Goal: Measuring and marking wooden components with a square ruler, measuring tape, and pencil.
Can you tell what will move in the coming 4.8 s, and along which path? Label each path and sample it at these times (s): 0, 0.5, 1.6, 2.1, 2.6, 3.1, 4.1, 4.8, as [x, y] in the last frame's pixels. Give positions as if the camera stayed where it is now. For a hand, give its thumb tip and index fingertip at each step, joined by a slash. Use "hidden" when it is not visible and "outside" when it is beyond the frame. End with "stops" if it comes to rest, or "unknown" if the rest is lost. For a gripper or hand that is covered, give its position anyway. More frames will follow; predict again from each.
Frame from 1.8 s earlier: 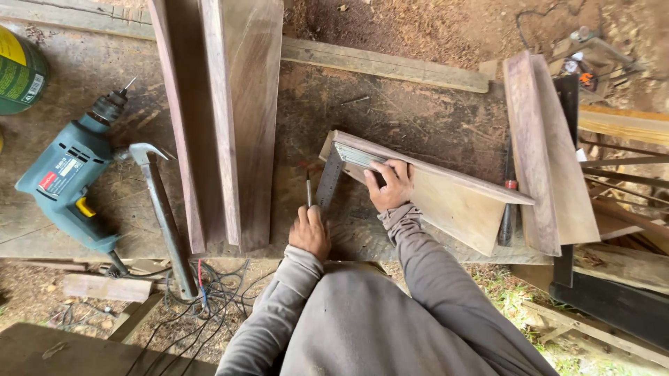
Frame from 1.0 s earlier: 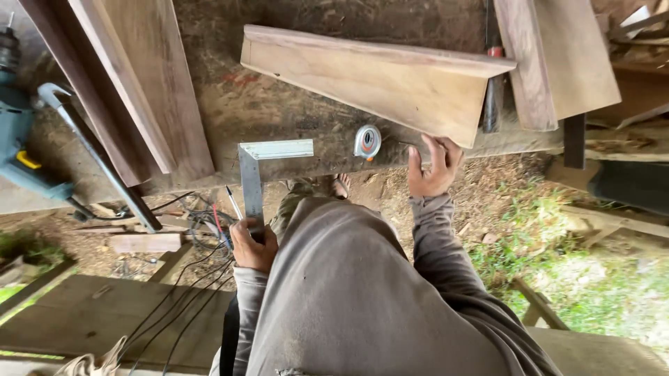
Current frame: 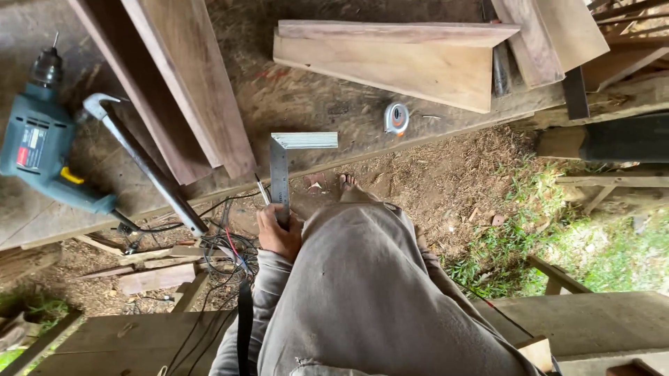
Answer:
metal try square: [279, 160] [259, 160] [258, 172] stops
white pencil: [263, 192] [246, 192] [244, 208] stops
left hand: [290, 217]/[279, 208] [280, 216]/[266, 209] stops
right hand: [410, 216]/[417, 213] [427, 107]/[436, 95] [406, 52]/[431, 27] [406, 51]/[430, 27] [407, 52]/[431, 28] [406, 54]/[429, 29] [405, 53]/[430, 28] [407, 48]/[431, 22]

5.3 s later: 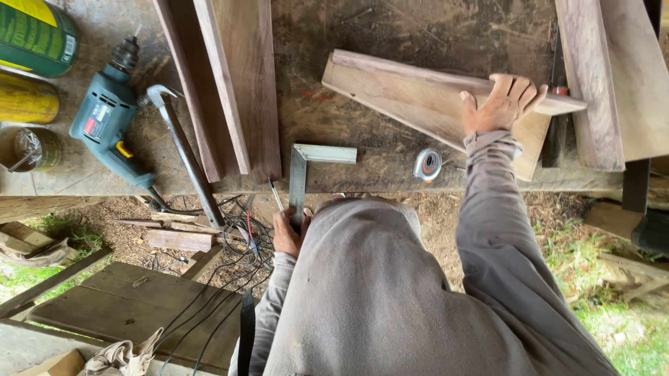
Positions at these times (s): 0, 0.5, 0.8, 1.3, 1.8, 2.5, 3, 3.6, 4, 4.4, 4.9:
metal try square: [298, 169] [297, 148] [282, 106] [343, 66] [362, 70] [321, 69] [330, 77] [319, 78] [332, 76] [375, 72] [387, 53]
white pencil: [276, 196] [270, 181] [266, 148] [310, 101] [324, 105] [295, 110] [300, 114] [297, 117] [306, 115] [335, 105] [236, 92]
left hand: [309, 220]/[292, 211] [307, 201]/[294, 197] [307, 166]/[293, 164] [343, 128]/[329, 118] [353, 133]/[340, 121] [330, 129]/[315, 123] [330, 135]/[316, 126] [330, 135]/[316, 129] [337, 136]/[324, 130] [360, 137]/[348, 124] [293, 117]/[267, 107]
right hand: [464, 98]/[494, 79] [432, 77]/[445, 65] [427, 79]/[439, 64] [407, 60]/[430, 19] [400, 76]/[415, 51] [401, 109]/[410, 80] [403, 109]/[409, 80] [432, 106]/[430, 84] [424, 112]/[438, 77] [403, 79]/[419, 40] [415, 55]/[430, 37]

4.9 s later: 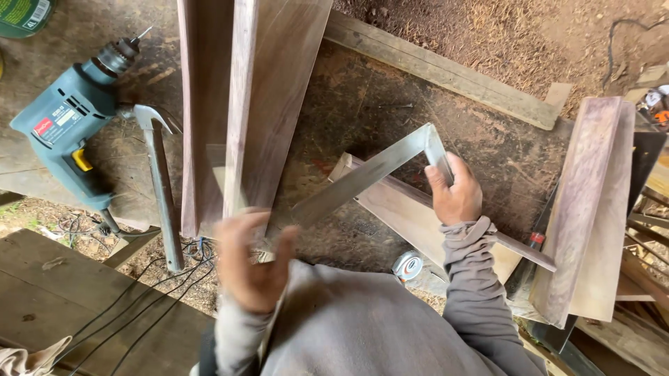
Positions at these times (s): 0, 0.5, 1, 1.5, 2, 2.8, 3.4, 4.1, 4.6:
metal try square: [397, 155] [342, 186] [366, 188] [370, 186] [371, 188] [372, 191] [372, 190] [373, 145] [375, 143]
white pencil: [230, 190] [305, 135] [344, 143] [297, 148] [317, 197] [320, 200] [322, 203] [304, 185] [304, 191]
left hand: [291, 230]/[264, 218] [333, 209]/[318, 183] [339, 195]/[330, 188] [292, 200]/[298, 173] [316, 218]/[313, 199] [316, 218]/[317, 200] [311, 222]/[316, 201] [326, 217]/[318, 202] [312, 211]/[306, 195]
right hand: [426, 169]/[444, 154] [356, 204]/[357, 192] [352, 194]/[364, 168] [345, 193]/[348, 181] [342, 196]/[349, 183] [341, 195]/[346, 183] [341, 195]/[345, 183] [360, 160]/[379, 174] [361, 160]/[383, 174]

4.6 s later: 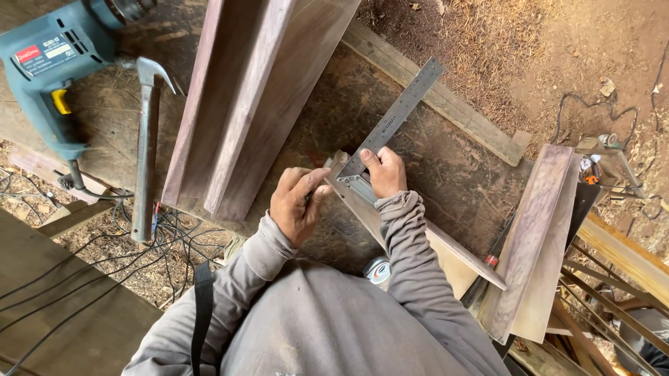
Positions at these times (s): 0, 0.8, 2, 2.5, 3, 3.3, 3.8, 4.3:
metal try square: [377, 138] [378, 138] [381, 136] [419, 192] [391, 230] [371, 243] [323, 221] [325, 191]
white pencil: [325, 167] hidden hidden hidden hidden [316, 247] [283, 239] [295, 213]
round silver tape measure: [378, 272] [378, 272] [378, 272] [378, 272] [378, 272] [378, 272] [378, 272] [397, 247]
left hand: [329, 188]/[327, 171] [343, 179]/[341, 176] [342, 183]/[339, 181] [348, 232]/[343, 218] [331, 254]/[337, 250] [324, 257]/[324, 254] [296, 243]/[295, 247] [307, 215]/[305, 218]
right hand: [363, 151]/[378, 168] [364, 148]/[377, 166] [368, 147]/[380, 164] [394, 212]/[387, 216] [350, 267]/[355, 252] [327, 284]/[332, 276] [380, 286]/[400, 282] [392, 256]/[417, 243]

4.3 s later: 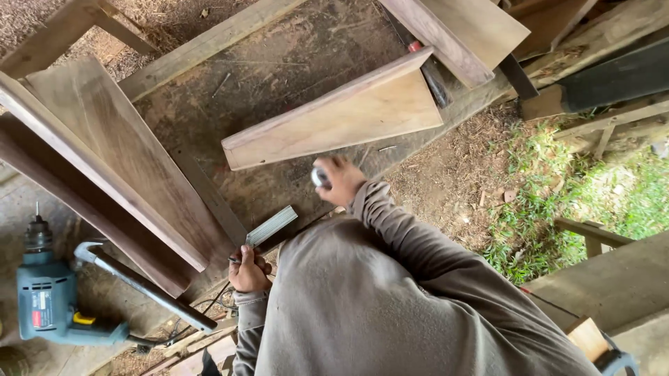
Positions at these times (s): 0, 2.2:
metal try square: [230, 223] [194, 239]
round silver tape measure: [321, 178] [276, 201]
left hand: [243, 249]/[246, 252] [213, 257]/[212, 258]

